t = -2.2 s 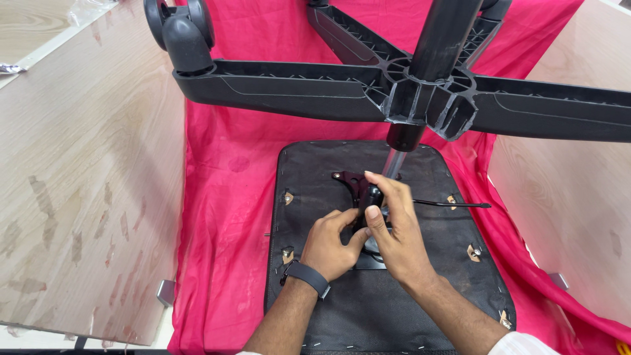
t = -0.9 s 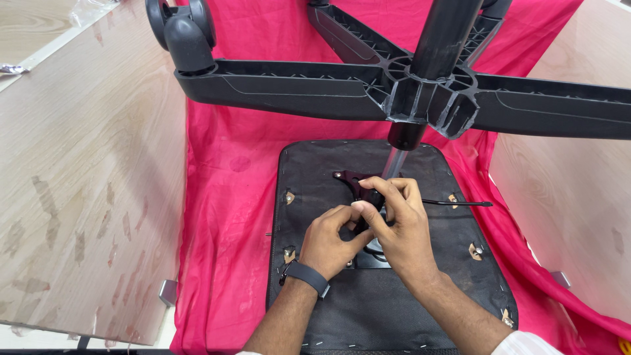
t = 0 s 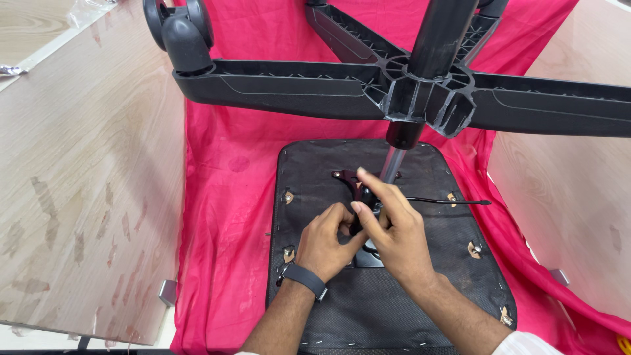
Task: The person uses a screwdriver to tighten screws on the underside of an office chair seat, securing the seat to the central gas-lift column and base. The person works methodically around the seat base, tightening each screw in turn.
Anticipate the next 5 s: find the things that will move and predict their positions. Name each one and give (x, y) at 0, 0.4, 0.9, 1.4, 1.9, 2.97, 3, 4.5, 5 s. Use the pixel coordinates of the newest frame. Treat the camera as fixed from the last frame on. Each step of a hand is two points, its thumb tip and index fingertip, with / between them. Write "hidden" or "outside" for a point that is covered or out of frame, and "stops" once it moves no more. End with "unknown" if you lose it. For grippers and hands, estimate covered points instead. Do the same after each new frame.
left hand: (370, 232)/(349, 226) (370, 235)/(369, 217) (367, 238)/(355, 219) (367, 231)/(348, 227) (372, 235)/(361, 220) (370, 233)/(351, 224) (371, 234)/(350, 226) (360, 252)/(354, 246) (361, 232)/(354, 224)
right hand: (355, 210)/(361, 177) (369, 204)/(377, 188) (351, 217)/(359, 175) (351, 216)/(359, 179) (351, 207)/(362, 177) (343, 226)/(361, 185) (344, 223)/(362, 185) (347, 221)/(350, 186) (345, 219)/(355, 186)

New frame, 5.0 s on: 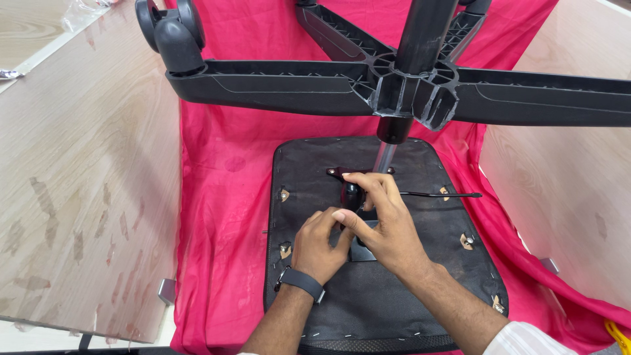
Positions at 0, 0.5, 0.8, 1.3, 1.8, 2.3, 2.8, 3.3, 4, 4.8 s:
left hand: (353, 226)/(346, 219) (358, 223)/(352, 213) (359, 225)/(344, 218) (357, 226)/(339, 222) (358, 225)/(338, 224) (356, 223)/(347, 211) (359, 217)/(351, 203) (355, 215)/(344, 207) (366, 220)/(348, 218) (363, 221)/(345, 215)
right hand: (336, 214)/(345, 181) (346, 205)/(351, 173) (345, 208)/(344, 176) (333, 218)/(341, 178) (334, 212)/(342, 173) (344, 202)/(354, 160) (348, 199)/(357, 158) (339, 200)/(342, 167) (342, 205)/(346, 173) (346, 204)/(353, 173)

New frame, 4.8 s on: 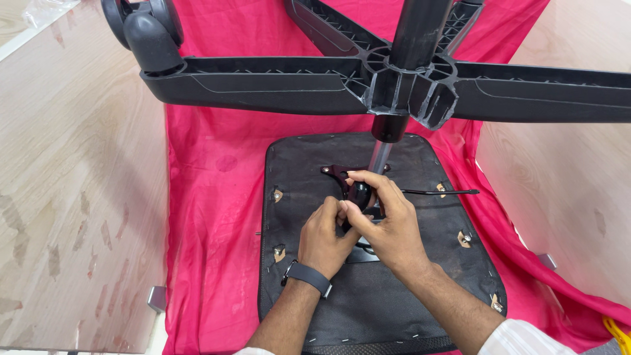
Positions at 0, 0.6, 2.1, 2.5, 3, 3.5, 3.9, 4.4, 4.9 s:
left hand: (363, 222)/(344, 217) (361, 218)/(350, 215) (359, 258)/(347, 248) (343, 262)/(348, 254) (349, 262)/(342, 254) (349, 244)/(348, 243) (357, 250)/(344, 247) (357, 223)/(350, 219) (364, 227)/(357, 213)
right hand: (345, 207)/(352, 174) (342, 207)/(355, 177) (342, 219)/(345, 183) (345, 220)/(348, 182) (347, 215)/(354, 182) (337, 223)/(344, 181) (338, 209)/(343, 177) (340, 207)/(339, 176) (350, 211)/(348, 179)

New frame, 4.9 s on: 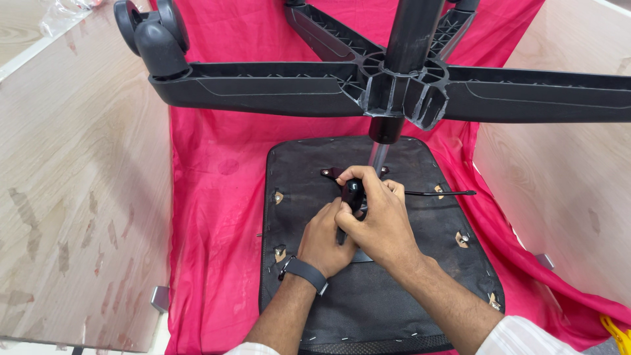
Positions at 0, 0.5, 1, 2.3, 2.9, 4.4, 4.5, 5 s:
black-handled screwdriver: (350, 200) (351, 197) (355, 202) (349, 197) (349, 200) (347, 207) (350, 207) (362, 208)
right hand: (344, 211)/(342, 180) (341, 197)/(352, 164) (350, 208)/(350, 179) (347, 196)/(350, 167) (338, 200)/(344, 167) (343, 204)/(338, 185) (346, 200)/(340, 180) (347, 196)/(356, 173)

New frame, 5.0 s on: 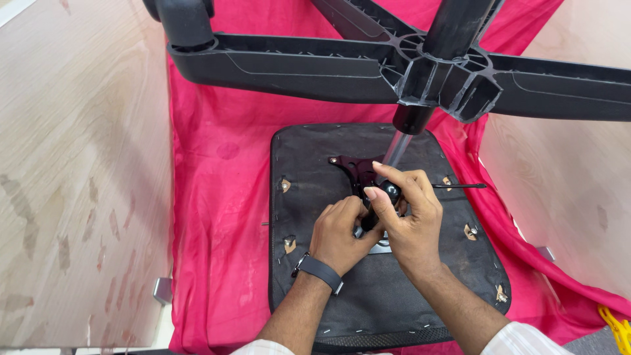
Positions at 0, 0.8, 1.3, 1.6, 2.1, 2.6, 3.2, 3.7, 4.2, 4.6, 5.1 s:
black-handled screwdriver: (380, 205) (376, 205) (372, 198) (374, 203) (364, 202) (370, 203) (364, 200) (365, 203) (373, 203) (383, 208) (375, 200)
left hand: (385, 226)/(362, 219) (377, 227)/(361, 214) (369, 218)/(360, 203) (378, 229)/(362, 210) (372, 225)/(357, 214) (373, 225)/(362, 204) (371, 227)/(352, 210) (360, 259)/(360, 252) (366, 262)/(355, 253) (370, 246)/(365, 240) (380, 229)/(366, 197)
right hand: (368, 193)/(378, 169) (367, 198)/(378, 175) (375, 186)/(370, 162) (366, 193)/(368, 183) (356, 207)/(365, 176) (359, 201)/(367, 173) (353, 207)/(367, 169) (360, 213)/(362, 183) (364, 203)/(375, 178) (377, 203)/(383, 179) (370, 200)/(373, 171)

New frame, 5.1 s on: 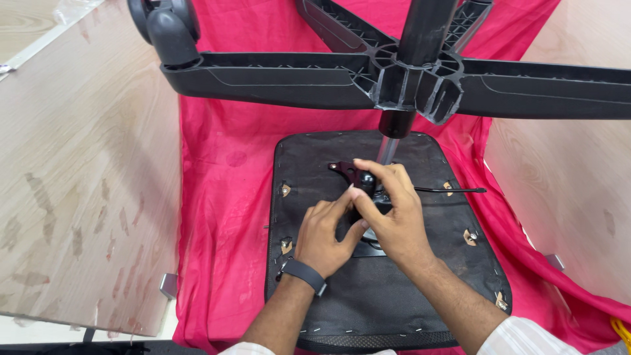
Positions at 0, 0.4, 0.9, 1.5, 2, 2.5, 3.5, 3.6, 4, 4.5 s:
black-handled screwdriver: (361, 195) (367, 198) (359, 203) (356, 196) (355, 197) (364, 193) (360, 188) (360, 191) (361, 191) (356, 183)
left hand: (367, 224)/(354, 194) (372, 221)/(354, 209) (364, 224)/(349, 210) (361, 226)/(349, 213) (365, 221)/(349, 210) (368, 216)/(353, 207) (367, 211)/(353, 206) (368, 210)/(353, 203) (371, 210)/(361, 195) (368, 200)/(351, 199)
right hand: (355, 195)/(358, 168) (352, 188)/(361, 167) (339, 197)/(348, 176) (336, 200)/(352, 159) (340, 200)/(350, 164) (351, 196)/(365, 160) (346, 192)/(356, 161) (346, 190)/(354, 167) (356, 182)/(358, 157) (348, 174)/(349, 146)

